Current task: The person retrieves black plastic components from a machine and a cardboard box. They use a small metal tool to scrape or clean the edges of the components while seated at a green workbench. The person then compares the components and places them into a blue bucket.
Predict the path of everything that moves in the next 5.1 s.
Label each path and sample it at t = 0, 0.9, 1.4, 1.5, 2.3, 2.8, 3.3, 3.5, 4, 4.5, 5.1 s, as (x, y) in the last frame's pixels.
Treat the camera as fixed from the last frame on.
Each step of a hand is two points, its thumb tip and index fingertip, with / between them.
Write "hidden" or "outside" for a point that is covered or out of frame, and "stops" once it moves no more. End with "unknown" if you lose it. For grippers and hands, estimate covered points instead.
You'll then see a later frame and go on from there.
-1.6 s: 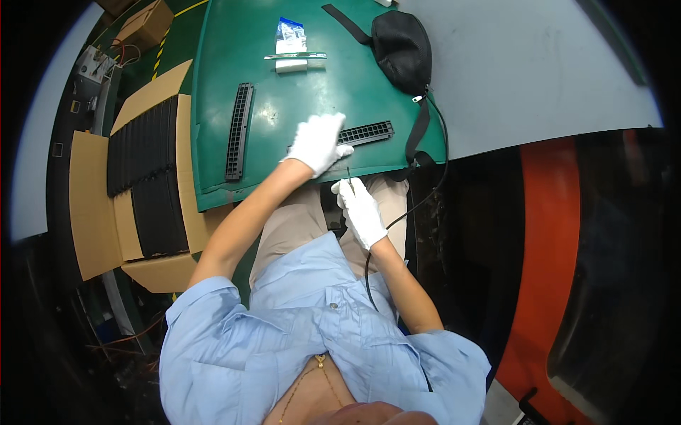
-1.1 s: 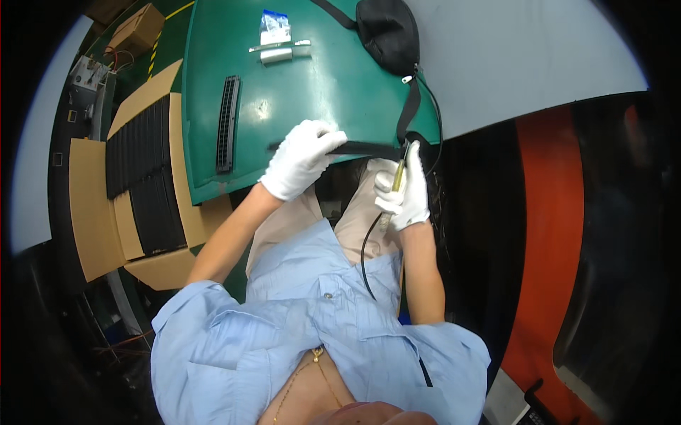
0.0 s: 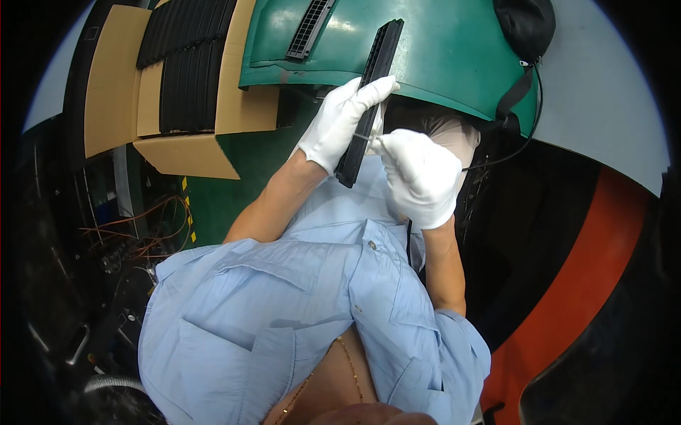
black plastic grille strip: (369, 104) (368, 110) (367, 168) (369, 170) (372, 134) (377, 160) (376, 173) (382, 173) (389, 78) (357, 102) (359, 108)
metal scraper with yellowish handle: (375, 140) (366, 174) (408, 147) (422, 137) (394, 150) (392, 177) (400, 160) (394, 158) (377, 152) (359, 146) (354, 179)
left hand: (385, 80)/(394, 92) (352, 78)/(381, 118) (349, 143)/(359, 198) (350, 149)/(357, 203) (351, 73)/(391, 118) (363, 100)/(374, 166) (352, 111)/(390, 173) (359, 112)/(411, 150) (317, 34)/(318, 14) (373, 55)/(392, 74) (346, 59)/(371, 101)
right hand: (383, 151)/(383, 145) (376, 180)/(376, 173) (410, 159)/(410, 149) (416, 144)/(425, 140) (385, 141)/(401, 113) (409, 183)/(400, 170) (409, 165)/(408, 155) (403, 161)/(415, 161) (398, 169)/(421, 145) (372, 152)/(371, 145) (370, 186)/(365, 177)

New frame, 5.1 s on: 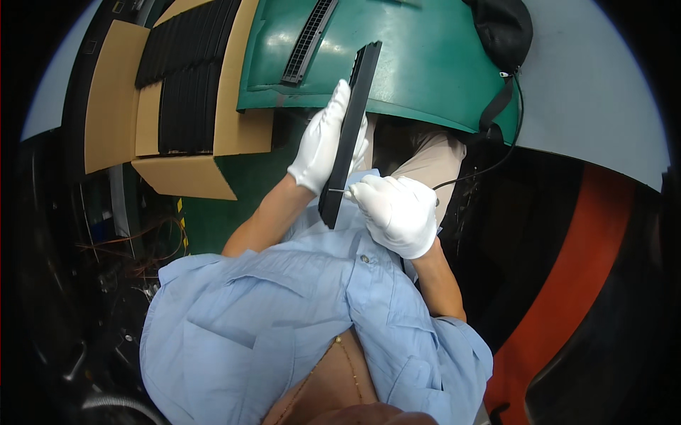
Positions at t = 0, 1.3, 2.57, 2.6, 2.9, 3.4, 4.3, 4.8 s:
black plastic grille strip: (351, 130) (357, 157) (293, 144) (287, 140) (290, 132) (361, 123) (377, 134) (373, 95)
black plastic grille strip: (311, 37) (311, 37) (311, 37) (311, 37) (311, 37) (312, 31) (357, 113) (364, 102)
metal scraper with yellowish handle: (349, 193) hidden (420, 63) (419, 64) (419, 48) stops
left hand: (338, 84)/(362, 122) (337, 104)/(364, 158) (247, 69)/(246, 115) (236, 66)/(231, 107) (237, 69)/(237, 106) (317, 49)/(289, 32) (343, 98)/(363, 90) (345, 97)/(380, 72)
right hand: (363, 201)/(359, 192) (388, 144)/(391, 127) (394, 58)/(395, 54) (394, 54)/(397, 50) (354, 96)/(348, 80) (361, 127)/(356, 134) (385, 104)/(355, 121) (373, 123)/(378, 96)

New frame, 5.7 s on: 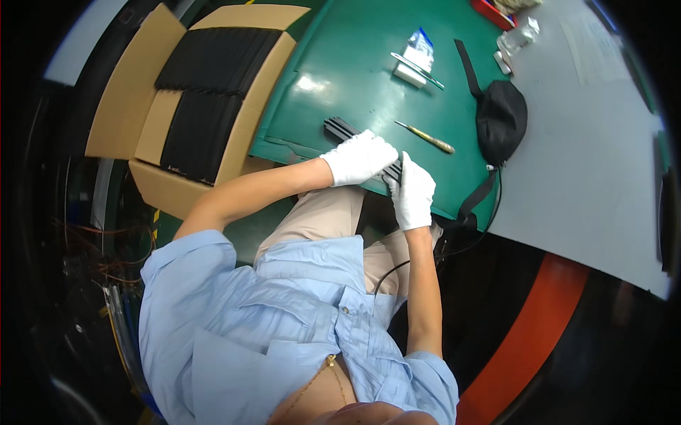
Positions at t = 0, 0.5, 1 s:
black plastic grille strip: (370, 152) (169, 125) (163, 128)
black plastic grille strip: (365, 158) (174, 128) (167, 129)
left hand: (383, 167)/(390, 159) (195, 96)/(181, 98) (173, 116)/(163, 117)
right hand: (390, 180)/(405, 152) (366, 173)/(379, 143) (358, 194)/(361, 165)

